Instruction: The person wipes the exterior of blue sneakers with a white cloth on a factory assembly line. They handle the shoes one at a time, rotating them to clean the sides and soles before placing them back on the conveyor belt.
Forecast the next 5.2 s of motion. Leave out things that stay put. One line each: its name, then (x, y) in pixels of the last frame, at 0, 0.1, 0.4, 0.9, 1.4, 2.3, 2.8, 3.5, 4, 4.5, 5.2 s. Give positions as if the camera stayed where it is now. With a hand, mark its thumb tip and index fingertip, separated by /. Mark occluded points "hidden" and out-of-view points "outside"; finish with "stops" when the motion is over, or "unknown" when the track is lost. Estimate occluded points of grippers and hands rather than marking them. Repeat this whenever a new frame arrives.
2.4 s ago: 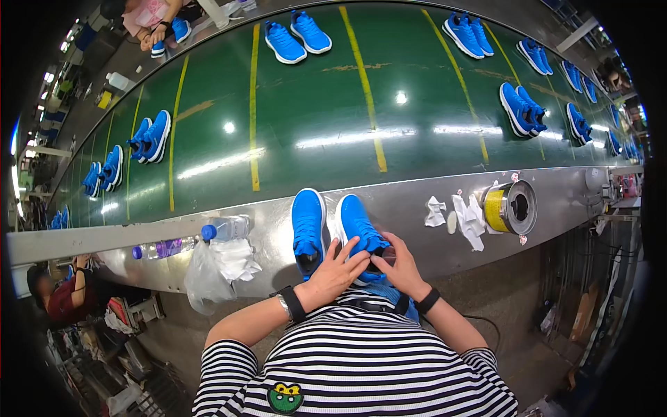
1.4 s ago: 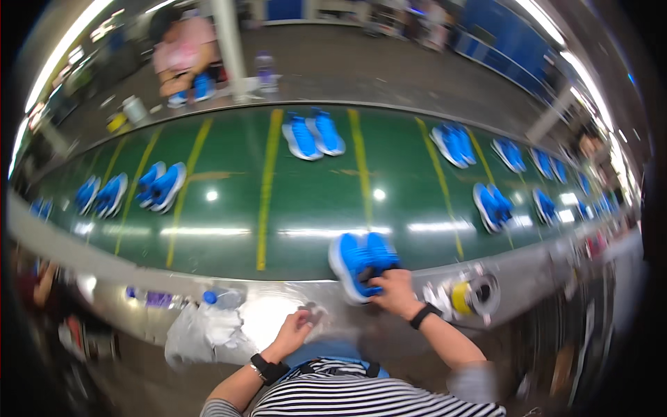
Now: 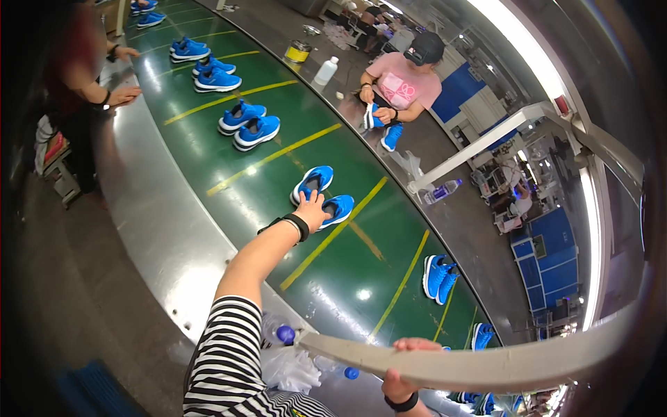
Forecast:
blue sneaker with white sole: (313, 185) (313, 185) (316, 193) (170, 238) outside (366, 401) (374, 406) (368, 399) (375, 397) (373, 398) (403, 411)
blue sneaker with white sole: (333, 212) (333, 212) (335, 212) (207, 267) outside (386, 411) (384, 415) (387, 408) (390, 409) (389, 407) (404, 415)
left hand: (316, 222)/(326, 217) (325, 218)/(324, 212) (326, 221)/(321, 217) (199, 284)/(199, 257) outside (343, 403)/(346, 395) (350, 407)/(355, 400) (346, 402)/(349, 396) (357, 396)/(358, 385) (352, 400)/(356, 385) (376, 409)/(379, 393)
right hand: (384, 372)/(427, 344) (375, 382)/(416, 352) (401, 373)/(414, 350) (375, 348)/(403, 325) outside/(396, 416) outside/(377, 411) outside outside/(384, 408) outside/(392, 407) stops

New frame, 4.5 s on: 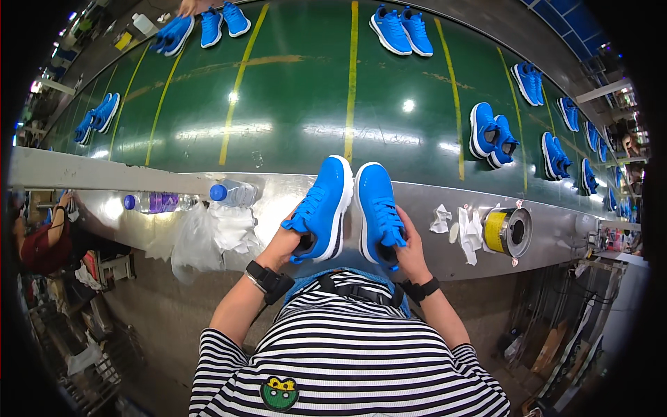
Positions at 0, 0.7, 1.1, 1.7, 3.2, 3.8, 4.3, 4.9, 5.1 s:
blue sneaker with white sole: (322, 210) (336, 214) (330, 214) (325, 223) (310, 208) (320, 218) (315, 219) (318, 223) (316, 225)
blue sneaker with white sole: (378, 214) (382, 219) (382, 219) (382, 219) (376, 211) (357, 222) (372, 218) (370, 222) (367, 222)
left hand: (312, 226)/(313, 203) (321, 226)/(320, 199) (315, 227)/(316, 202) (314, 236)/(315, 218) (304, 233)/(283, 203) (309, 235)/(309, 214) (305, 232)/(305, 209) stops
right hand: (387, 231)/(396, 206) (342, 235)/(355, 209) (336, 235)/(349, 209) (333, 240)/(345, 213) (389, 232)/(395, 208) (361, 245)/(377, 212) (387, 228)/(383, 213) (395, 228)/(382, 217) (394, 227)/(380, 217)

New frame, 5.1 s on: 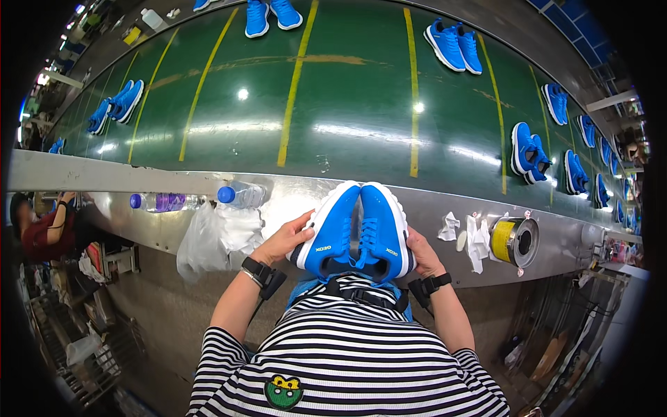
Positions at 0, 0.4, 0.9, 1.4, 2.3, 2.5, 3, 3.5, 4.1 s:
blue sneaker with white sole: (328, 230) (330, 226) (350, 256) (359, 294) (366, 286) (369, 282) (373, 281) (367, 285) (366, 277)
small white cloth: (449, 227) (449, 227) (444, 225) (384, 274) (361, 276) (393, 276) (405, 255) (375, 275) (387, 271)
left hand: (316, 231)/(318, 211) (304, 225)/(307, 214) (310, 243)/(318, 244) (345, 277)/(347, 283) (348, 283)/(352, 285) (346, 282)/(349, 284) (349, 280)/(354, 279) stops
right hand: (408, 235)/(394, 224) (395, 238)/(398, 222) (444, 224)/(445, 218) (382, 276)/(381, 272) (373, 283)/(370, 278) (391, 278)/(389, 274) (402, 257)/(399, 251) (379, 279)/(374, 273) (396, 281)/(390, 273)

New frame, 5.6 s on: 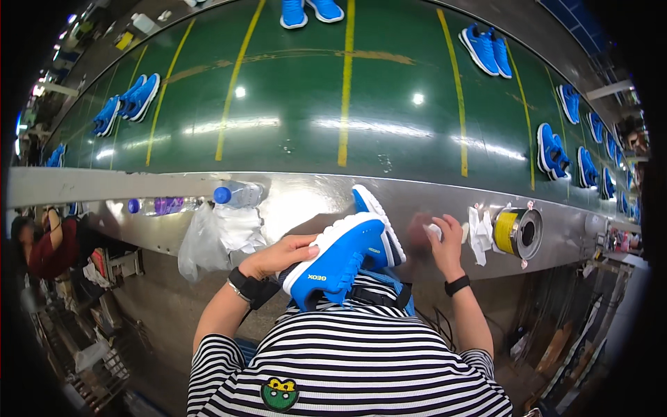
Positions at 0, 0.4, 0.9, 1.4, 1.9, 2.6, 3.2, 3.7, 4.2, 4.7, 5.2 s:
blue sneaker with white sole: (330, 261) (312, 216) (354, 166) (409, 112) (441, 121) stops
blue sneaker with white sole: (379, 224) (372, 226) (409, 177) (432, 126) (471, 130) stops
blue sneaker with white sole: (133, 97) (133, 97) (133, 97) (133, 97) (133, 97) (133, 97) (143, 93) (127, 147) (159, 189) (232, 261) (236, 256)
blue sneaker with white sole: (146, 97) (146, 97) (146, 97) (146, 97) (146, 97) (146, 97) (166, 84) (141, 153) (180, 193) (254, 255) (251, 278)
left hand: (320, 250)/(332, 242) (297, 201)/(312, 206) (332, 157)/(357, 160) (397, 133)/(384, 131) (294, 294)/(314, 265) (143, 144)/(137, 127) (163, 107)/(159, 101) (146, 159)/(146, 143) (194, 268)/(208, 244) (207, 259)/(225, 247) (227, 259)/(237, 248)
right hand: (430, 230)/(434, 218) (381, 235)/(392, 211) (430, 174)/(406, 170) (437, 144)/(444, 138) (383, 111)/(384, 97) (110, 177)/(125, 134) (78, 213)/(87, 168) (119, 182)/(125, 142) (114, 151)/(133, 100) (144, 211)/(148, 179) (269, 322)/(283, 334)

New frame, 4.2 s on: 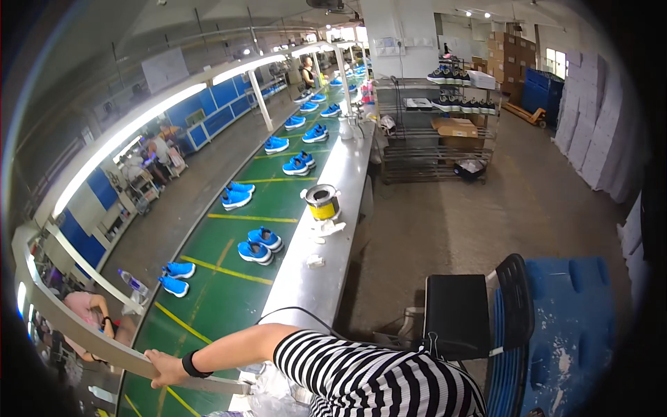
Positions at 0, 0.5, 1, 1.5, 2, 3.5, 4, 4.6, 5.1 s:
blue sneaker with white sole: outside (265, 389) (254, 375) (264, 311) (284, 327) (283, 336) (269, 335) stops
blue sneaker with white sole: outside (283, 383) (287, 382) (276, 295) (294, 307) (289, 299) (287, 294) (285, 283) (283, 284)
left hand: outside/(258, 407) (271, 416)/(264, 397) (271, 398)/(267, 389) (303, 332)/(290, 328) (304, 339)/(292, 344) (290, 342)/(291, 340) (279, 353)/(265, 348) (265, 295)/(266, 292) (265, 295)/(266, 293)
right hand: (156, 387)/(147, 358) (192, 391)/(180, 375) (286, 359)/(291, 350) (285, 318)/(291, 293) (312, 313)/(302, 302) (303, 294)/(299, 300) (300, 290)/(296, 295) (301, 282)/(297, 290) (300, 281)/(296, 289)

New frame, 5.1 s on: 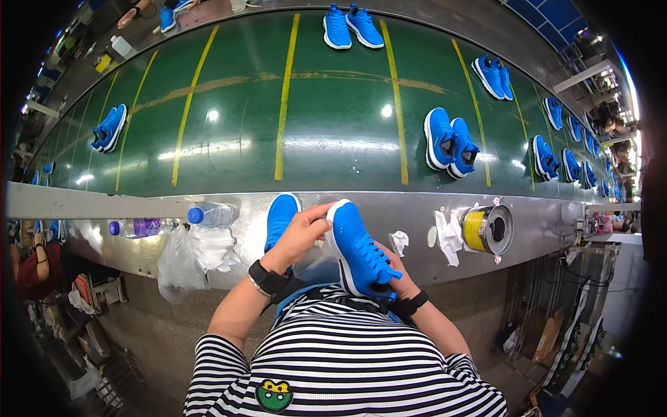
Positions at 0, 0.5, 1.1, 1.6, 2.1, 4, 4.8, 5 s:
blue sneaker with white sole: (359, 250) (358, 251) (353, 252) (333, 246) (346, 254) (351, 238) (338, 238) (347, 234)
small white cloth: (399, 243) (399, 243) (399, 243) (399, 243) (398, 225) (393, 229) stops
left hand: (334, 220)/(341, 207) (337, 218)/(344, 209) (320, 197)/(336, 210) (320, 195)/(329, 197) (356, 219)/(355, 207) (335, 192)/(346, 198) (276, 253)/(275, 240) (281, 256)/(286, 251)
right hand: (372, 260)/(364, 240) (366, 272)/(374, 237) (366, 272)/(371, 243) (389, 255)/(389, 239) (397, 229)/(398, 222) (394, 234)/(394, 227) (348, 257)/(352, 231) (355, 254)/(353, 239)

